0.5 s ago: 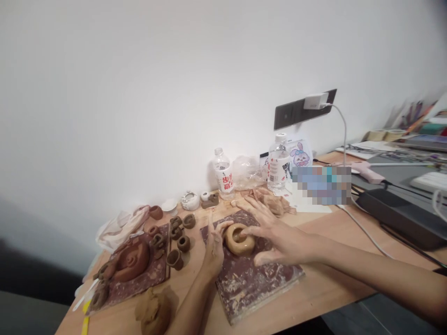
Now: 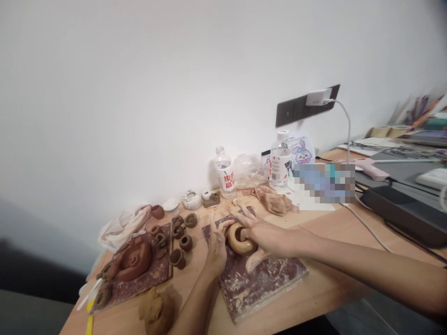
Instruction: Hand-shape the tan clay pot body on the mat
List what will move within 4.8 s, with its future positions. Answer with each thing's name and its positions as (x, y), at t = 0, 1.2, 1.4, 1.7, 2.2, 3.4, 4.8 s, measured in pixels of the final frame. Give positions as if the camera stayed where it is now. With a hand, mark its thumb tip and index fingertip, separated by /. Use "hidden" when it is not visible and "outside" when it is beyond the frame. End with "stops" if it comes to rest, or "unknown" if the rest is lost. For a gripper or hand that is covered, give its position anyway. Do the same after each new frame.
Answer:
right hand: (246, 278)/(247, 247) (245, 204)/(237, 206) (244, 204)/(235, 204) (248, 204)/(235, 202) (246, 241)/(231, 244) (247, 204)/(239, 204) unknown

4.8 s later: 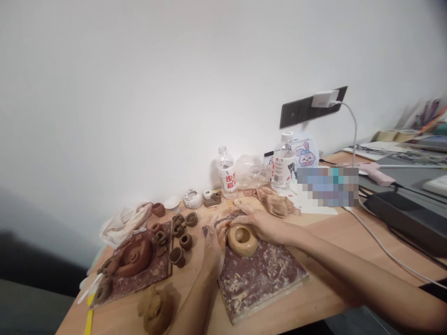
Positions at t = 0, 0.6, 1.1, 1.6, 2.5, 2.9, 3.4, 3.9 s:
left hand: (210, 221)/(228, 222) (209, 220)/(226, 222) (219, 223)/(223, 213) (225, 226)/(222, 211) (251, 256)/(222, 211) (251, 256)/(222, 211) (249, 256)/(227, 214) (251, 255)/(220, 213)

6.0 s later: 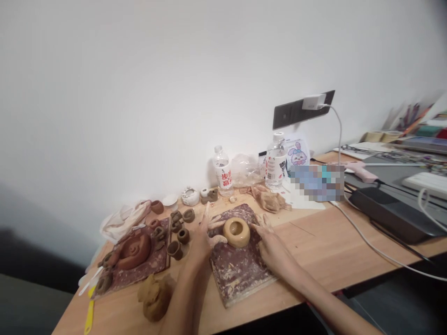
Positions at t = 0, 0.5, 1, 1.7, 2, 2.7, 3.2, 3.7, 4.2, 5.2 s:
left hand: (228, 237)/(209, 203) (229, 239)/(208, 204) (229, 239)/(207, 204) (244, 257)/(227, 214) (243, 257)/(225, 211) (242, 251)/(219, 207) (243, 251)/(218, 207) (246, 256)/(219, 207) (246, 259)/(217, 206) (245, 261)/(223, 211)
right hand: (262, 244)/(246, 225) (317, 196)/(322, 185) (242, 197)/(236, 197) (238, 200)/(230, 200) (246, 213)/(230, 215) (249, 242)/(239, 245) (246, 232)/(239, 238) (258, 238)/(236, 244) (257, 246)/(240, 255) (266, 246)/(241, 244)

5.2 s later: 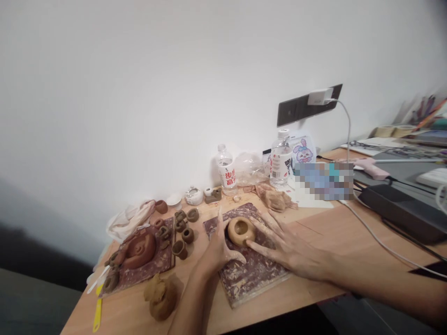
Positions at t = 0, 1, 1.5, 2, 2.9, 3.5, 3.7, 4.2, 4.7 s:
left hand: (251, 260)/(227, 209) (250, 257)/(224, 207) (247, 256)/(233, 215) (251, 257)/(221, 205) (253, 264)/(217, 207) (252, 256)/(225, 209) (251, 254)/(228, 210) (251, 253)/(220, 207) (252, 253)/(220, 207)
right hand: (272, 245)/(247, 243) (262, 262)/(260, 234) (247, 265)/(249, 236) (256, 201)/(247, 199) unknown

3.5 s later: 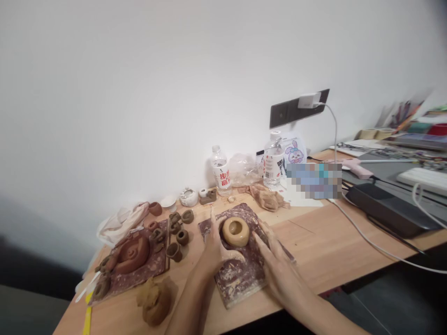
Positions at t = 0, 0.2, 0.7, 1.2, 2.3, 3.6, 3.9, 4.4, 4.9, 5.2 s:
left hand: (247, 256)/(220, 210) (246, 254)/(223, 211) (246, 253)/(215, 208) (246, 253)/(215, 208) (245, 254)/(211, 208) (244, 255)/(224, 216) (246, 255)/(220, 211) (246, 256)/(224, 214) (246, 255)/(216, 209) (246, 256)/(220, 211)
right hand: (270, 259)/(251, 230) (263, 259)/(251, 229) (264, 258)/(255, 232) (262, 256)/(250, 237) (262, 258)/(249, 235) (241, 201)/(231, 198) (239, 201)/(233, 203) (241, 200)/(230, 199) unknown

